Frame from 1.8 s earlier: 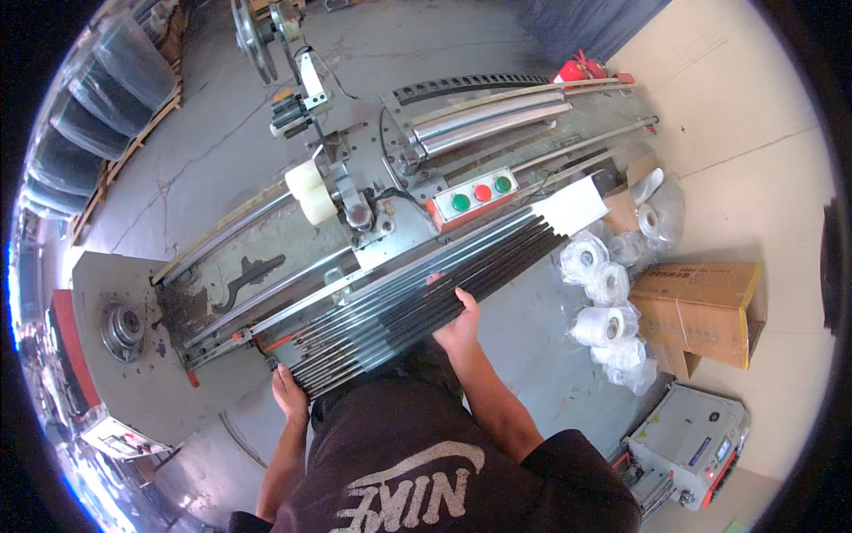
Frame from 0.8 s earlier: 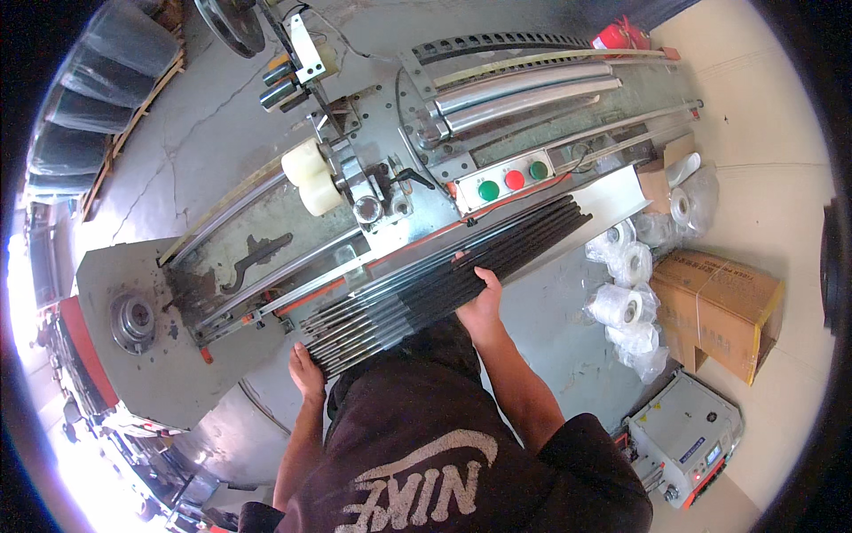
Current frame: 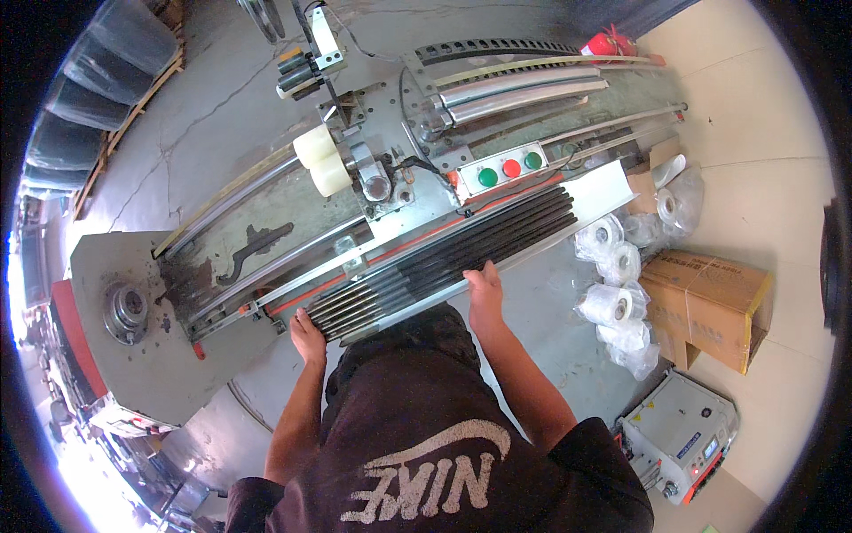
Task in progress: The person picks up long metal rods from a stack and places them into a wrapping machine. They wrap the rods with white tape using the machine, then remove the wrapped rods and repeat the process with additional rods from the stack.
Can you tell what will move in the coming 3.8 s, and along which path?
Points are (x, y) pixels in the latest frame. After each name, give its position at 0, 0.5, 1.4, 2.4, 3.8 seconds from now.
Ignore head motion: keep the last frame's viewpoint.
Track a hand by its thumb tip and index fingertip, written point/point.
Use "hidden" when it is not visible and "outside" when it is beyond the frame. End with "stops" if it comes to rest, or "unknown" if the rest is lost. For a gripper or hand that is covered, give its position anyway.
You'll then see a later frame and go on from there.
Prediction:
long dark metal rod: hidden hidden hidden (440, 238) (429, 130)
left hand: (299, 308)/(305, 316) (306, 314)/(304, 311) (309, 311)/(312, 318) (314, 343)/(303, 341) (283, 206)/(277, 200)
right hand: (461, 275)/(472, 260) (443, 281)/(458, 249) (455, 276)/(466, 250) (460, 216)/(460, 219) (449, 225)/(430, 222)

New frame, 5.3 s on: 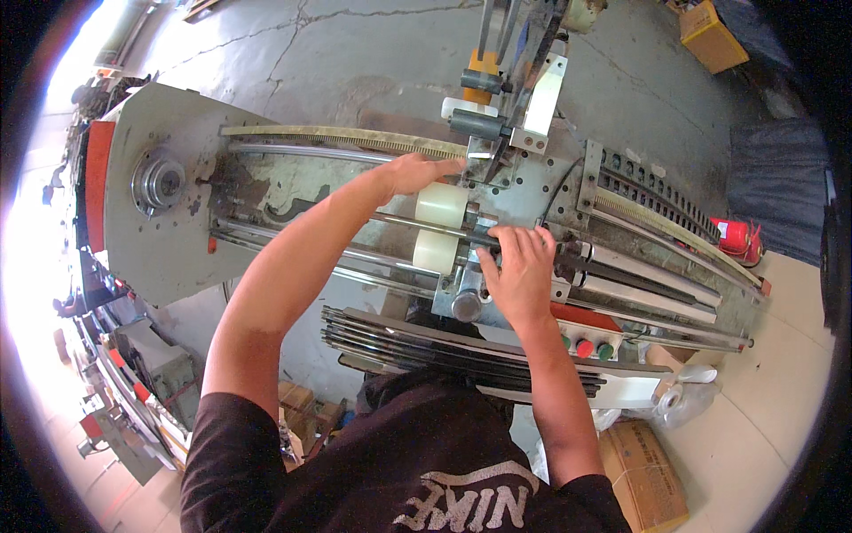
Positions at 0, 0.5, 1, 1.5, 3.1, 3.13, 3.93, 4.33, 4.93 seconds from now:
long dark metal rod: (526, 249) (520, 255) (519, 277) (517, 255) (522, 251) (521, 251) (537, 247) (543, 243) (527, 240)
left hand: (458, 174)/(446, 181) (391, 217)/(398, 216) (405, 258)/(413, 247) (432, 233)/(413, 212) (432, 244)/(436, 223) (433, 247)/(436, 225) (419, 269)/(434, 220) (424, 261)/(439, 214) (429, 260)/(436, 212)
right hand: (486, 251)/(496, 233) (481, 260)/(484, 239) (480, 284)/(483, 263) (486, 260)/(489, 243) (492, 254)/(500, 244) (492, 254)/(500, 244) (585, 371)/(620, 359) (603, 355)/(589, 317) (496, 347)/(494, 345)

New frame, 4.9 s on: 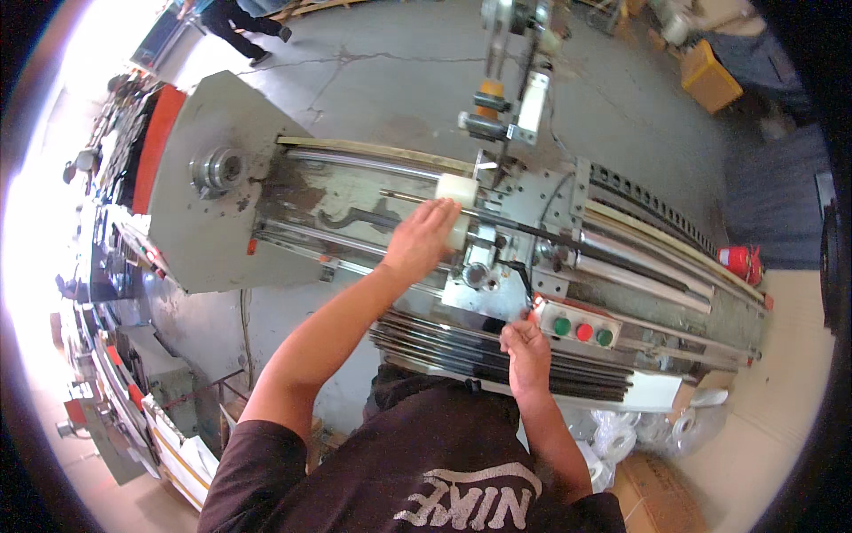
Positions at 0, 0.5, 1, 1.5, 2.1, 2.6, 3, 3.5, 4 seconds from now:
long dark metal rod: (532, 231) (489, 216) (417, 192) (404, 186) (396, 183) (415, 188) (412, 186) (392, 185) (385, 185)
machine carriage with white rollers: (513, 224) (494, 217) (379, 192) (371, 185) stops
left hand: (449, 250)/(458, 205) (435, 235)/(442, 197) (317, 206)/(322, 168) (320, 203)/(322, 170) (307, 183)/(308, 159) (302, 182)/(307, 157) (303, 184)/(309, 158) stops
right hand: (508, 328)/(506, 329) (453, 317)/(445, 317) (387, 305)/(395, 277) (485, 217)/(514, 194) (485, 224)/(509, 196) (499, 233)/(527, 207) (526, 236)/(553, 215) (521, 231)/(545, 211) (512, 233)/(536, 212)

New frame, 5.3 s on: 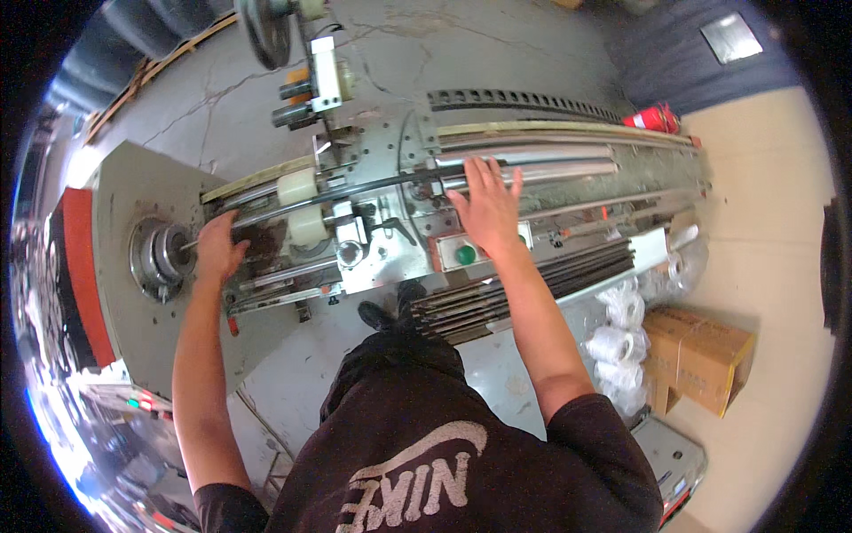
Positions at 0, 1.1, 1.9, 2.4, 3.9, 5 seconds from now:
long dark metal rod: (366, 187) (318, 190) (293, 196) (276, 204) (260, 208) (263, 216)
left hand: (243, 244)/(235, 213) (247, 234)/(241, 205) (263, 231)/(253, 207) (300, 227)/(290, 193) (216, 241)/(207, 228) (248, 236)/(237, 215)
right hand: (452, 191)/(471, 161) (396, 195)/(414, 161) (392, 194)/(409, 159) (375, 198)/(390, 163) (383, 194)/(390, 165) (349, 136)/(358, 132)

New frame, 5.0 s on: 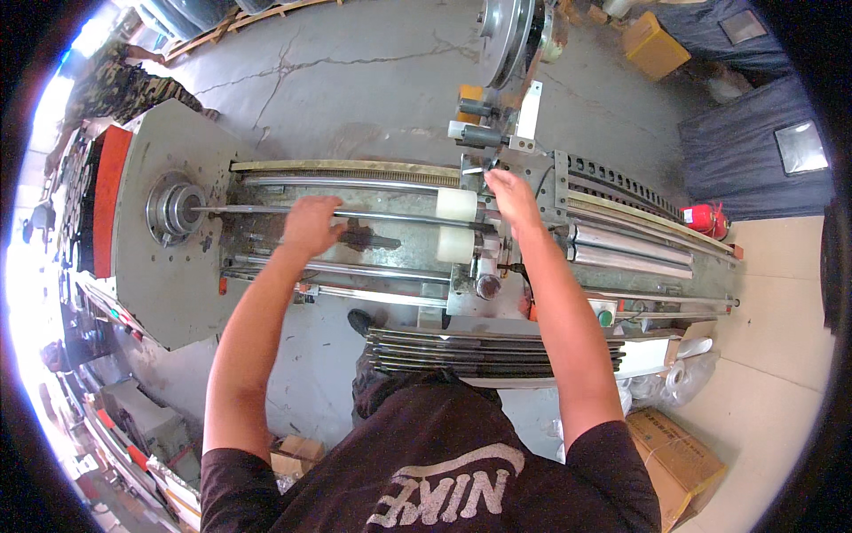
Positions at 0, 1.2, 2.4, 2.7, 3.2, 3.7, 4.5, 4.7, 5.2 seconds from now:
long dark metal rod: (366, 216) (351, 222) (348, 215) (349, 212) (347, 203) stops
small piece of white tape: hidden hidden hidden hidden (485, 306) (452, 238) (459, 198) (459, 202) (458, 207)
left hand: (344, 229)/(339, 204) (425, 243)/(435, 220) (441, 233)/(439, 187) (448, 224)/(452, 186) (448, 210)/(431, 210) (454, 213)/(442, 207) (448, 204)/(442, 210) (448, 204)/(437, 202) (451, 205)/(436, 201)
right hand: (483, 177)/(487, 174) (480, 216)/(471, 220) (499, 296)/(492, 278) (498, 295)/(492, 281) (485, 309)/(495, 304) (452, 235)/(463, 242) (478, 198)/(477, 200) (476, 199)/(472, 202) (478, 205)/(474, 206)

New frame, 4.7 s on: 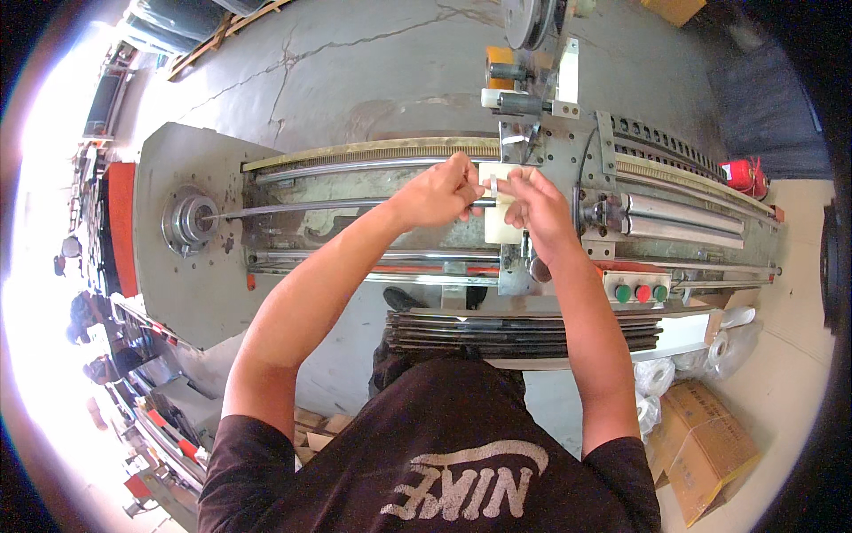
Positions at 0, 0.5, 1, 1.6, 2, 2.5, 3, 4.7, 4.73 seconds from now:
long dark metal rod: (373, 201) (366, 203) (364, 206) (373, 200) (367, 203) (348, 212) (447, 208) (523, 318) (523, 319)
small piece of white tape: (493, 184) (491, 190) (493, 218) hidden hidden hidden hidden hidden hidden
left hand: (479, 187)/(468, 186) (483, 189)/(467, 185) (482, 195)/(478, 184) (481, 195)/(473, 197) (487, 205)/(478, 202) (479, 215)/(477, 198) (266, 232)/(266, 220) (395, 321)/(391, 312) (395, 324)/(391, 315)
right hand: (511, 180)/(507, 182) (513, 187)/(509, 187) (509, 209)/(496, 192) (487, 365)/(471, 352) (539, 274)/(544, 262) (422, 219)/(424, 200) (539, 210)/(528, 208) (485, 334)/(489, 319) (485, 335)/(488, 319)

